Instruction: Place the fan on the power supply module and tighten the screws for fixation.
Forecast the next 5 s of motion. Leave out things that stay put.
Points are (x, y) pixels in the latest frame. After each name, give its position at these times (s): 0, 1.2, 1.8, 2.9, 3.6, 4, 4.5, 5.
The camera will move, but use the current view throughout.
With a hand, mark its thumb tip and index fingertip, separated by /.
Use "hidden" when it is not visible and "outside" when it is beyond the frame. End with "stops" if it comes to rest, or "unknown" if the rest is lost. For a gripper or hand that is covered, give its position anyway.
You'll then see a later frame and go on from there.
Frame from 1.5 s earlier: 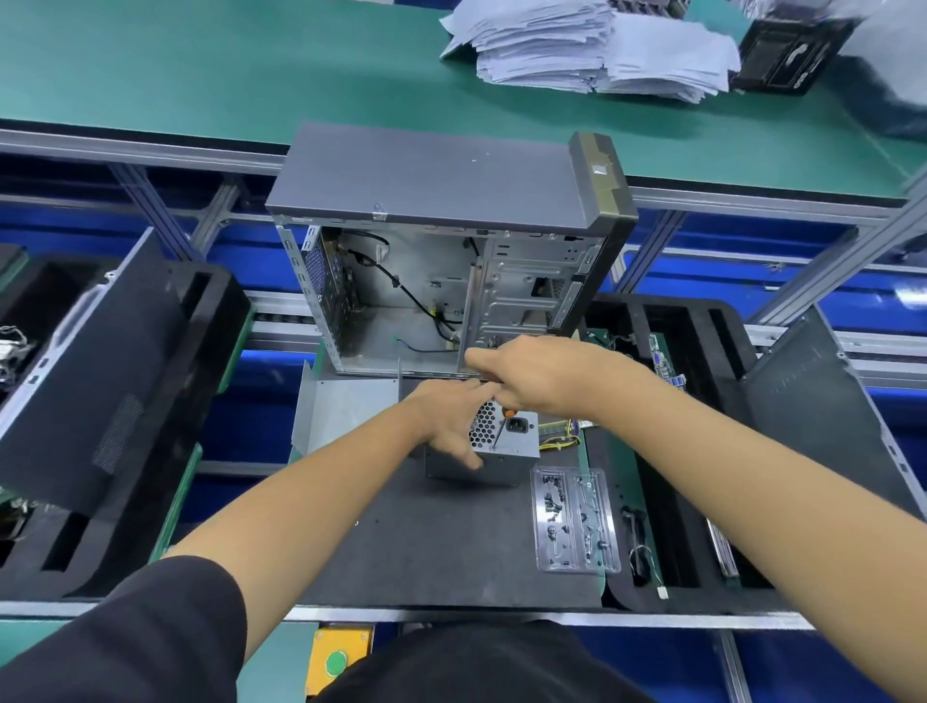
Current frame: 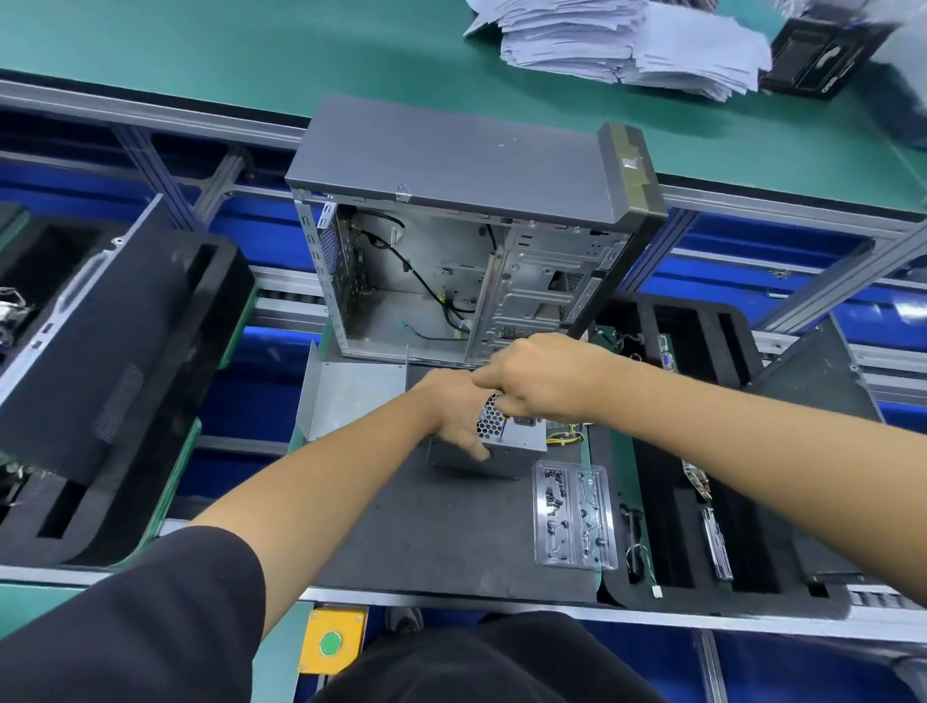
orange and black screwdriver: hidden (512, 410) (512, 411) (483, 394) (493, 374) (490, 363) (475, 345) (477, 342)
left hand: (492, 459)/(494, 413) (493, 459)/(509, 389) (493, 458)/(497, 401) (355, 508)/(345, 497) (366, 499)/(358, 503) (392, 462)/(388, 465) (437, 401)/(434, 395) (445, 395)/(443, 389)
right hand: (503, 392)/(509, 385) (522, 390)/(518, 380) (525, 403)/(506, 391) (488, 385)/(488, 375) (499, 370)/(503, 362) (495, 362)/(499, 350) (482, 345)/(489, 330) (484, 343)/(488, 328)

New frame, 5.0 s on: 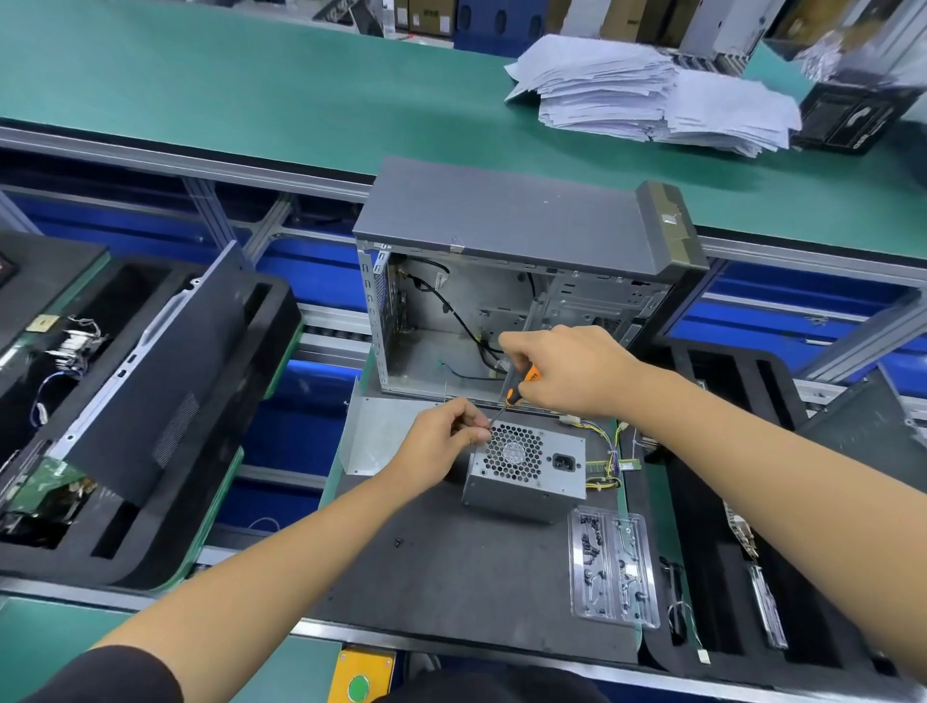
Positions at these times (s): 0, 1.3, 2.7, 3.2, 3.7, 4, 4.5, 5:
orange and black screwdriver: (521, 384) (505, 365) (498, 380) (502, 377) (499, 389) (501, 379) (500, 381) (495, 390)
right hand: (528, 385)/(533, 371) (503, 368)/(507, 359) (509, 373)/(487, 367) (503, 375)/(495, 367) (497, 371)/(499, 364) (514, 376)/(495, 376) (508, 378)/(495, 368) (498, 370)/(499, 367)

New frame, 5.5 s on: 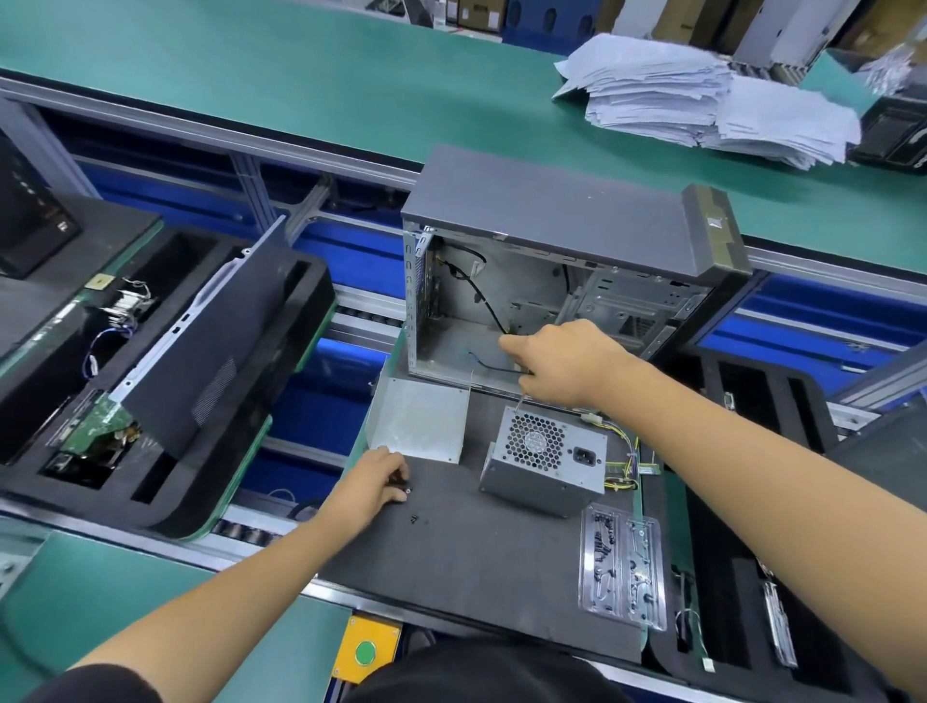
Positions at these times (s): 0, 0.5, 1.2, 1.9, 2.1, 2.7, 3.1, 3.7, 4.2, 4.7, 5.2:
left hand: (400, 495)/(401, 482) (405, 498)/(407, 488) (430, 494)/(428, 499) (498, 453)/(493, 444) (505, 457)/(495, 446) (505, 456)/(505, 448) (512, 458)/(512, 449) (516, 461)/(512, 450) (511, 466)/(500, 455) (502, 477)/(499, 459) (513, 476)/(493, 456)
right hand: (524, 366)/(521, 356) (525, 367)/(519, 360) (537, 365)/(533, 356) (539, 383)/(542, 374) (536, 383)/(539, 374) (540, 384)/(545, 376) (541, 384)/(548, 377) (542, 384)/(545, 377) (527, 402)/(526, 392) (527, 409)/(520, 399) (519, 410)/(520, 400)

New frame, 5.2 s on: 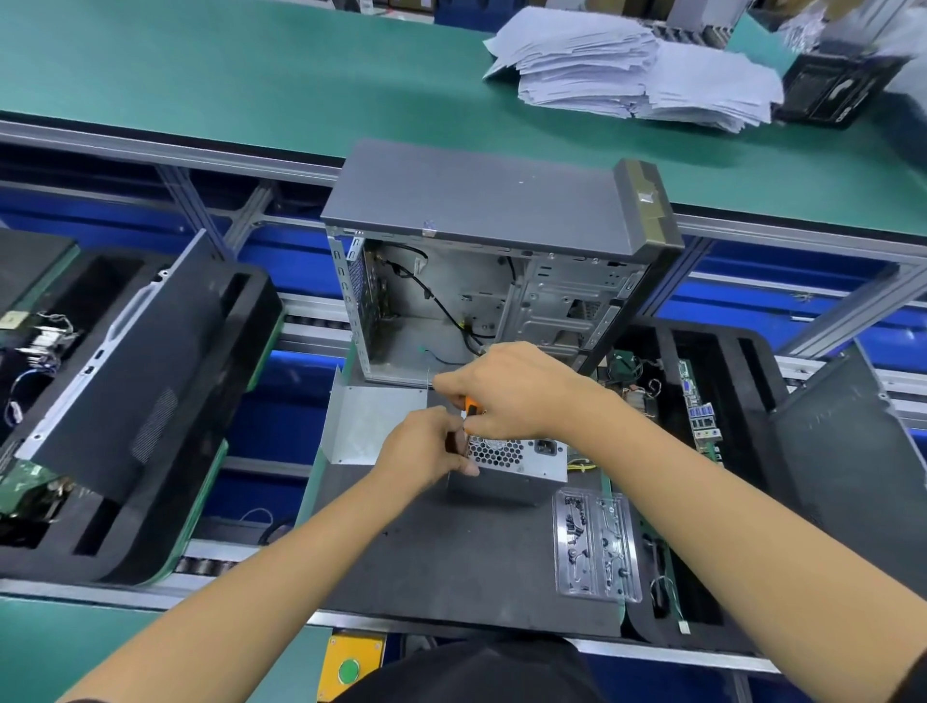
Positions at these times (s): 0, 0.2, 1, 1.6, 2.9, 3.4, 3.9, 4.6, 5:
left hand: (476, 475)/(453, 458) (478, 474)/(457, 462) (469, 452)/(471, 447) (465, 442)/(476, 443) (490, 432)/(488, 410) (471, 433)/(490, 416) (471, 431)/(474, 429) (481, 452)/(481, 423) (478, 440)/(486, 431)
right hand: (466, 413)/(467, 402) (460, 417)/(471, 405) (473, 398)/(449, 389) (489, 386)/(470, 390) (467, 410)/(450, 398) (466, 412)/(444, 404) (468, 415)/(454, 402) (469, 418)/(456, 408) (477, 420)/(453, 407)

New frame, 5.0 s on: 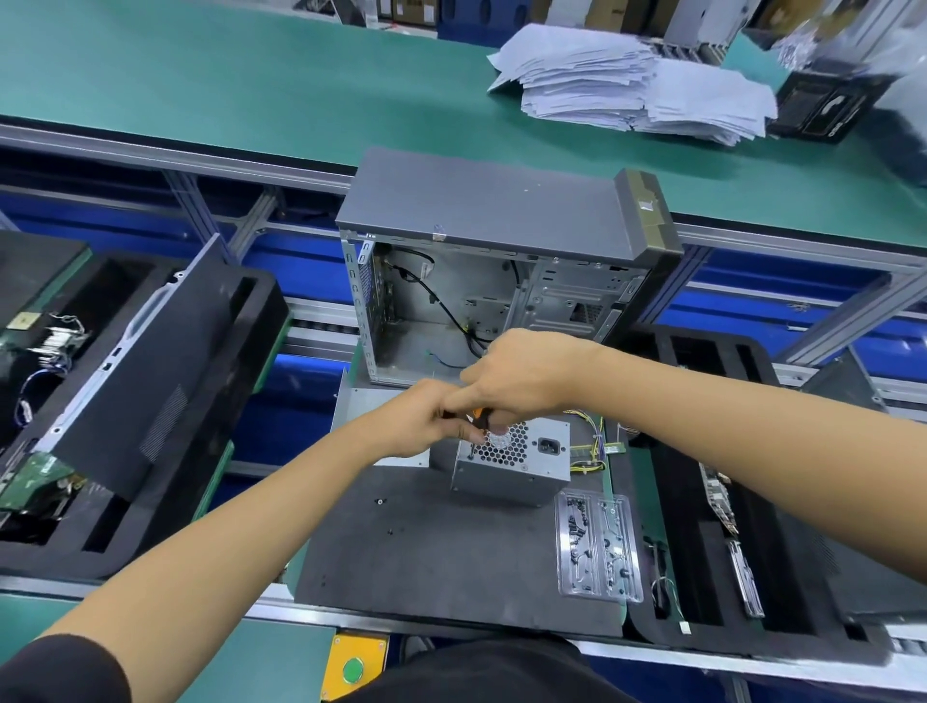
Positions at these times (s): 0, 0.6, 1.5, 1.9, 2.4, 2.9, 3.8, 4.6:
orange and black screwdriver: (479, 416) (481, 418) (486, 432) (498, 438) (621, 422) (584, 415) (500, 452) (564, 394)
power supply module with fan grille: (513, 457) (513, 457) (511, 474) (517, 470) (505, 475) (502, 492) (493, 530) (495, 523)
left hand: (485, 438)/(493, 428) (495, 447)/(490, 428) (496, 458)/(503, 437) (483, 508)/(520, 421) (464, 520)/(497, 458) (481, 542)/(491, 511) (535, 485)/(515, 469) (533, 490)/(514, 467)
right hand: (484, 418)/(461, 405) (478, 408)/(470, 405) (478, 428)/(475, 410) (503, 428)/(497, 418) (640, 429)/(656, 441) (581, 441)/(582, 447) (519, 459)/(525, 461) (556, 417)/(560, 426)

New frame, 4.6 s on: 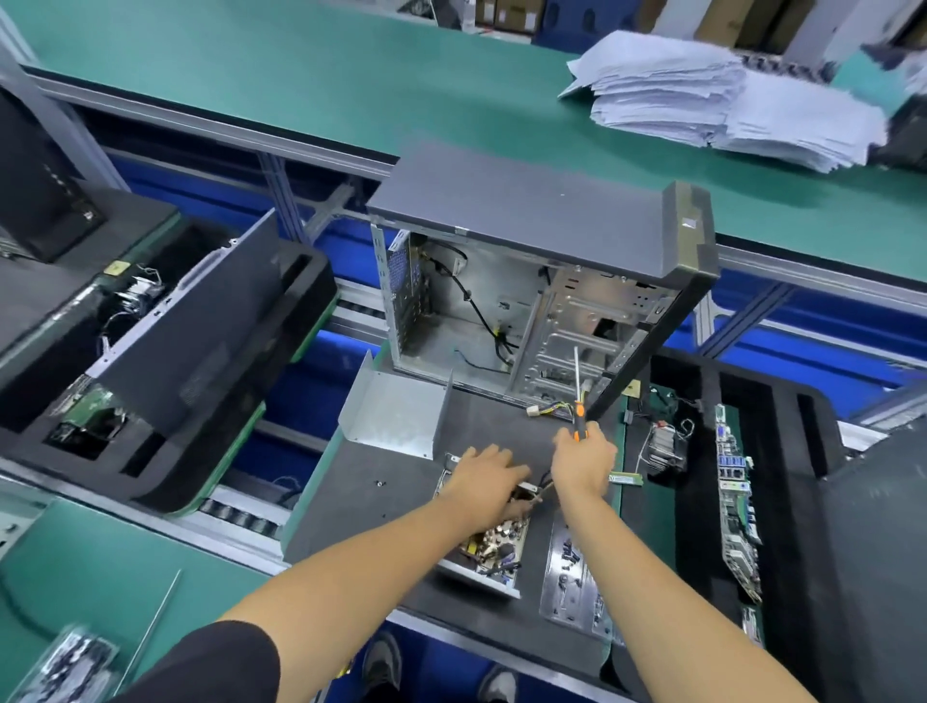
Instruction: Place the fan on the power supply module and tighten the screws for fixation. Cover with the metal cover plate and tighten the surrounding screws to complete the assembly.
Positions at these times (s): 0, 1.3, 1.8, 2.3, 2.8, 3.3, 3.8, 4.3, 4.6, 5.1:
orange and black screwdriver: (579, 412) (492, 405) (497, 393) (536, 445) (555, 492) (559, 502) (554, 510) (559, 518) (563, 506) (562, 499)
power supply module with fan grille: (485, 529) (460, 565) stops
U-shaped metal cover plate: (395, 410) (410, 406) (434, 390) (474, 452) (491, 494) (489, 502) (483, 511) stops
left hand: (530, 504)/(516, 477) (352, 393)/(354, 394) (363, 358)/(391, 359) (437, 426)/(452, 441) (459, 461)/(454, 467) (465, 468)/(452, 468) (461, 474)/(456, 478) stops
right hand: (567, 435)/(570, 444) (484, 429)/(477, 418) (478, 407)/(469, 408) (505, 472)/(511, 481) (525, 521)/(526, 530) (526, 533)/(527, 536) (523, 533)/(516, 539) (517, 542)/(523, 543) (518, 528)/(527, 527) (526, 513)/(524, 513)

